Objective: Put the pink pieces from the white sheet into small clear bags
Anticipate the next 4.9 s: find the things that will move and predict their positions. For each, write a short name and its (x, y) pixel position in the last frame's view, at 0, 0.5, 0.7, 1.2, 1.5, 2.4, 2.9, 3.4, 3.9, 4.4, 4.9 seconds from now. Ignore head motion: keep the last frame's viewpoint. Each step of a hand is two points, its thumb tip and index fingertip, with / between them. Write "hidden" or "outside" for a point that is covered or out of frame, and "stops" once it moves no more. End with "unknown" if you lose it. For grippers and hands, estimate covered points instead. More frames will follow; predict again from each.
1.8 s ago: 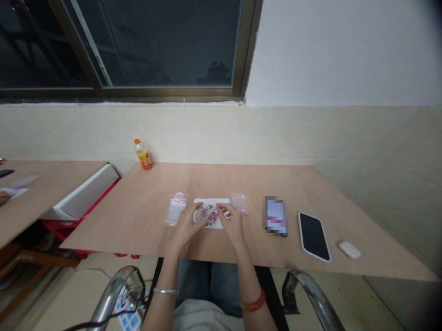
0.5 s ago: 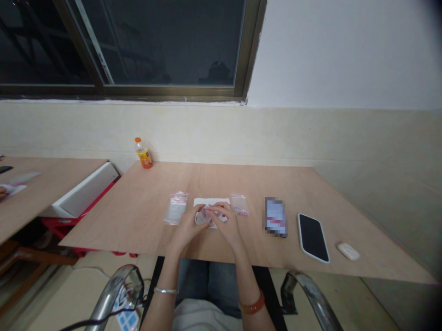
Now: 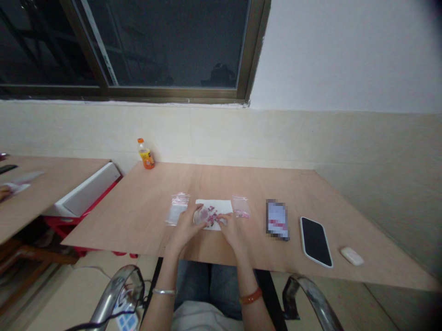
small pink piece: hidden hidden (220, 218) (216, 211) (211, 212) hidden hidden hidden hidden hidden hidden
small pink piece: hidden hidden hidden hidden hidden hidden hidden (211, 222) (214, 214) (218, 208) (212, 210)
left hand: (207, 222)/(203, 205) (206, 223)/(202, 205) (207, 222)/(204, 207) (212, 225)/(210, 214) (213, 227)/(211, 213) (204, 223)/(206, 206) (203, 223)/(205, 205) (203, 223)/(205, 205) (203, 222)/(204, 205) (204, 224)/(205, 207) (208, 226)/(208, 210)
right hand: (220, 220)/(217, 219) (219, 220)/(219, 221) (220, 217)/(220, 220) (216, 208)/(217, 213) (212, 212)/(211, 216) unknown

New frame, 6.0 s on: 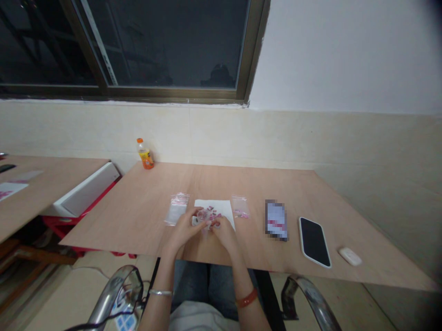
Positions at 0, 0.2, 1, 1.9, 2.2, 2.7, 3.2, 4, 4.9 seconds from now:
small clear zip bag: (206, 221) (206, 221) (203, 218) (206, 222) (209, 231) (213, 222) stops
small pink piece: hidden (213, 225) (220, 207) hidden hidden hidden hidden hidden hidden
left hand: (207, 221)/(204, 209) (207, 222)/(204, 209) (207, 225)/(205, 211) (211, 227)/(207, 217) (210, 219)/(208, 217) (208, 211)/(210, 215) (211, 212)/(211, 214) (214, 210)/(216, 213) (210, 210)/(211, 211)
right hand: (214, 227)/(211, 225) (214, 225)/(212, 223) (222, 208)/(219, 209) (208, 224)/(207, 228) (217, 214)/(215, 218) (218, 212)/(218, 208) (220, 210)/(219, 212) (217, 210)/(216, 211) (222, 207)/(215, 210)

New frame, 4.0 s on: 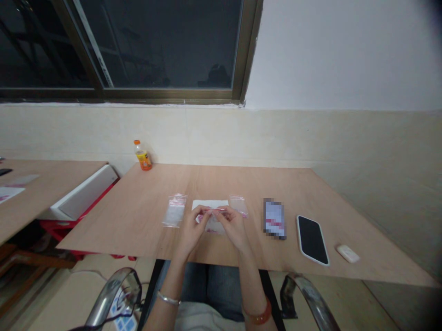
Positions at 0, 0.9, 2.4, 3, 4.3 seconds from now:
small clear zip bag: (213, 223) (211, 221) (237, 207) stops
left hand: (210, 211)/(213, 214) (207, 210)/(208, 211) (172, 217)/(172, 211) (173, 222)/(172, 213) (176, 211)/(178, 211)
right hand: (214, 210)/(213, 211) (219, 207)/(212, 210) (234, 208)/(236, 201) stops

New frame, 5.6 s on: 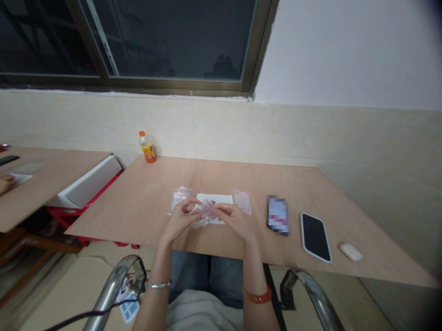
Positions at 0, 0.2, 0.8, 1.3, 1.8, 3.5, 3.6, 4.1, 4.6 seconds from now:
small clear zip bag: (204, 213) (206, 209) (213, 201) (210, 205) (207, 210) (198, 210) (198, 210) (200, 212) (201, 211)
small pink piece: hidden hidden hidden hidden hidden hidden (213, 215) (218, 200) hidden
left hand: (206, 215)/(201, 205) (205, 211)/(198, 198) (209, 202)/(211, 202) (208, 204)/(209, 212) (206, 208)/(209, 214) (206, 211)/(199, 208) (207, 212)/(199, 209) (206, 219)/(202, 206) (208, 216)/(203, 200)
right hand: (212, 209)/(207, 212) (214, 207)/(212, 211) (207, 208)/(209, 211) (217, 204)/(214, 206) (211, 208)/(205, 209) (214, 216)/(214, 213) (214, 216)/(214, 213) (220, 200)/(219, 200) (224, 203)/(221, 200)

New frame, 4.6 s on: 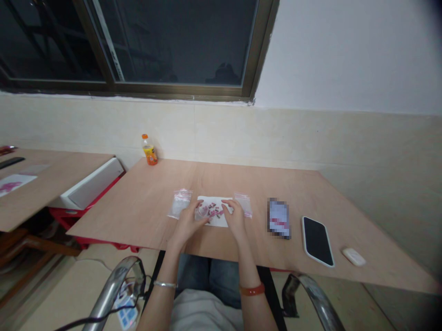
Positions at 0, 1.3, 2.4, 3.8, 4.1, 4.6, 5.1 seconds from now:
small clear zip bag: (202, 212) (201, 212) (206, 214) (205, 214) (207, 218) stops
small pink piece: hidden hidden hidden hidden (226, 216) (225, 211) (213, 208)
left hand: (208, 218)/(204, 202) (208, 216)/(203, 200) (212, 221)/(209, 204) (209, 216)/(208, 200) (210, 215)/(206, 201) (211, 215)/(207, 202) (213, 221)/(213, 209)
right hand: (224, 205)/(221, 202) (226, 214)/(222, 208) (227, 200)/(228, 194) (228, 218)/(223, 210) (227, 218)/(223, 209) (226, 211)/(225, 203) (214, 207)/(213, 200)

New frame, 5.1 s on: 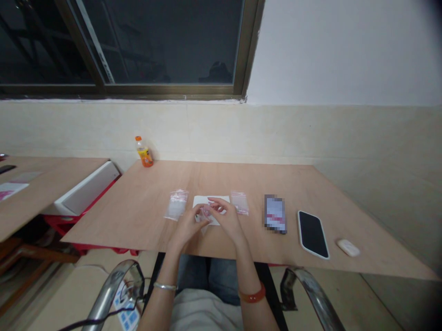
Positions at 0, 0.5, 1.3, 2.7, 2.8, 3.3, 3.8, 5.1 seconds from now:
small pink piece: hidden hidden hidden hidden hidden (220, 213) (216, 202) hidden
left hand: (209, 220)/(209, 208) (206, 218)/(207, 207) (206, 216)/(205, 205) (207, 217)/(208, 205) (206, 217)/(207, 205) (207, 216)/(207, 205) (208, 218)/(209, 208) (201, 214)/(202, 202)
right hand: (209, 206)/(208, 199) (221, 208)/(218, 201) (218, 214)/(214, 208) (223, 206)/(219, 201) (223, 210)/(218, 205) (221, 214)/(216, 209) (218, 202)/(217, 197) (215, 217)/(215, 213)

